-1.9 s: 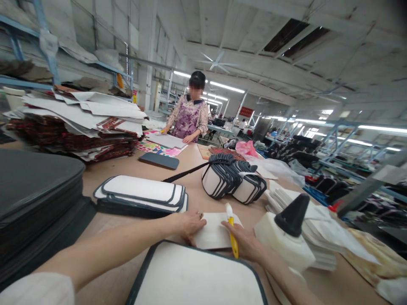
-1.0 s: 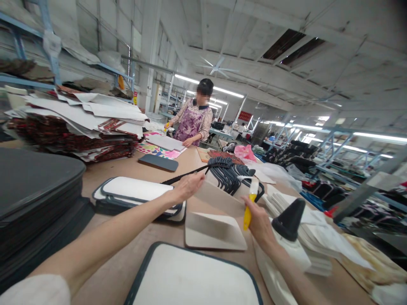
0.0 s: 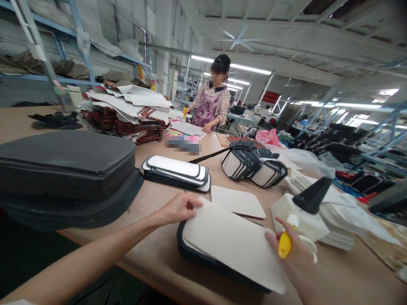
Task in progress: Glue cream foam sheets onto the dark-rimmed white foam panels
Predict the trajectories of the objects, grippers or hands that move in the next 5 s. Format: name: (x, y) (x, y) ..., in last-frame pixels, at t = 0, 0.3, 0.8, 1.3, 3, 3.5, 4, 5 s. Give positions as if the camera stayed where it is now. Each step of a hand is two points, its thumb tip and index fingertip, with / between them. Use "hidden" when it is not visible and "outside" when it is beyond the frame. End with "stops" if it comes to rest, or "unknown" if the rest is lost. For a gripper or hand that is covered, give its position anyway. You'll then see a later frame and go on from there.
yellow-handled glue brush: (287, 239) (280, 238) (285, 238) (284, 239) hidden hidden hidden (196, 167)
cream foam sheet: (232, 243) (229, 243) (228, 233) (228, 232) (229, 225) (233, 224) (227, 232) (227, 232)
left hand: (194, 214)/(204, 208) (192, 216)/(203, 211) (198, 213)/(203, 206) (198, 212)/(203, 206) (183, 224)/(201, 214) (202, 226)/(217, 209) (178, 196)/(187, 179) (162, 156)/(160, 153)

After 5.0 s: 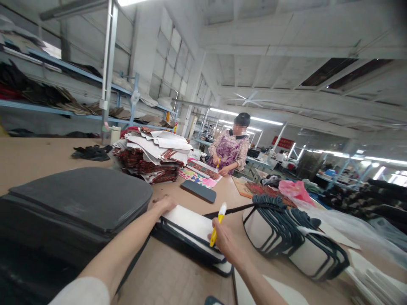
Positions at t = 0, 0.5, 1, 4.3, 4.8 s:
yellow-handled glue brush: (218, 227) (223, 228) (222, 232) hidden outside
dark-rimmed white foam panel: (189, 223) (189, 225) (191, 224) outside outside
right hand: (210, 232)/(211, 227) (212, 231)/(215, 229) (217, 244)/(216, 232) unknown

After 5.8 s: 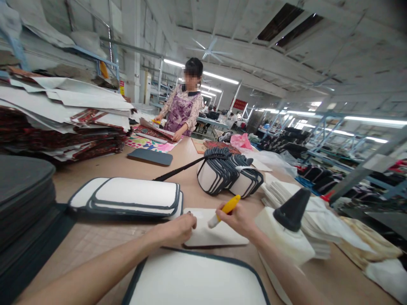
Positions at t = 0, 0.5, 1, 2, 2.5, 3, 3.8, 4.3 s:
yellow-handled glue brush: (226, 210) (240, 207) (242, 198) (240, 225) (298, 254) (320, 279) (262, 286) outside
cream foam sheet: (214, 228) (215, 228) (215, 227) (213, 229) (218, 229) (218, 229) (189, 169) (156, 189)
left hand: (186, 229)/(194, 232) (186, 235)/(192, 240) (186, 241)/(190, 234) (183, 237)/(190, 246) (189, 230)/(192, 233) (188, 230)/(196, 227) (162, 164)/(175, 155) (121, 197)/(138, 165)
right hand: (218, 212)/(218, 216) (229, 208)/(234, 213) (233, 197)/(235, 199) (230, 227)/(226, 222) (282, 243)/(269, 220) (292, 266)/(282, 254) (245, 284)/(246, 293) outside

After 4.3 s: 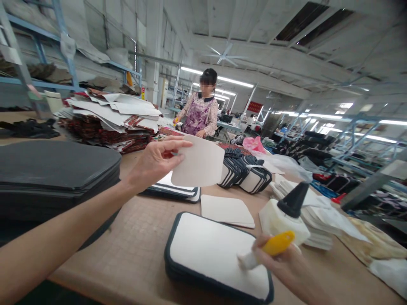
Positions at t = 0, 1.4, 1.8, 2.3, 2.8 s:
yellow-handled glue brush: (268, 249) (278, 272) (277, 269) (280, 264) (281, 266)
cream foam sheet: (197, 162) (221, 253) (221, 252) (213, 247) (211, 245)
left hand: (191, 157)/(192, 146) (179, 227)/(190, 227) (178, 237)/(189, 229) (176, 239)/(191, 224) (176, 237)/(190, 220)
right hand: (251, 248)/(251, 250) (260, 259)/(268, 239) (260, 259)/(267, 238) (260, 258)/(261, 236) (261, 256)/(262, 236)

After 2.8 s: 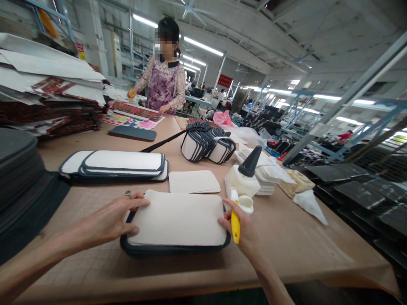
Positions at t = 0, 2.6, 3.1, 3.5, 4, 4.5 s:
yellow-handled glue brush: (235, 220) (182, 212) (185, 191) (187, 172) (189, 148) (233, 208)
cream foam sheet: (178, 219) (180, 230) (174, 213) (174, 213) (174, 213) hidden
dark-rimmed white foam panel: (123, 162) (123, 162) (119, 163) (123, 162) (126, 151) (186, 224)
right hand: (220, 217)/(221, 201) (176, 221)/(168, 219) unknown

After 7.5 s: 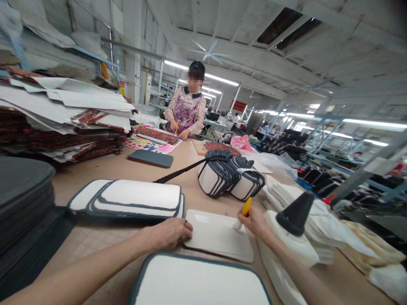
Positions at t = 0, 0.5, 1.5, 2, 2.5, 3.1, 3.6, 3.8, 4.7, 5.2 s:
yellow-handled glue brush: (244, 212) (226, 222) (237, 265) outside (280, 252) (242, 238) (244, 239) (247, 233) (348, 295) outside
cream foam sheet: (218, 236) (216, 235) (212, 247) (212, 247) (220, 244) (214, 237) (216, 235) (222, 229) outside outside
left hand: (179, 240)/(183, 248) (178, 236)/(185, 245) outside outside (183, 243)/(194, 239) (187, 250)/(192, 239) (187, 236)/(189, 239) (192, 216)/(195, 217) (153, 266)/(161, 240) outside/(158, 284)
right hand: (235, 211)/(239, 216) (225, 230)/(225, 234) (213, 265)/(212, 267) outside (260, 247)/(246, 237) (240, 251)/(233, 239) (240, 250)/(235, 241) (241, 247)/(237, 231) (311, 289)/(305, 248) outside/(279, 275)

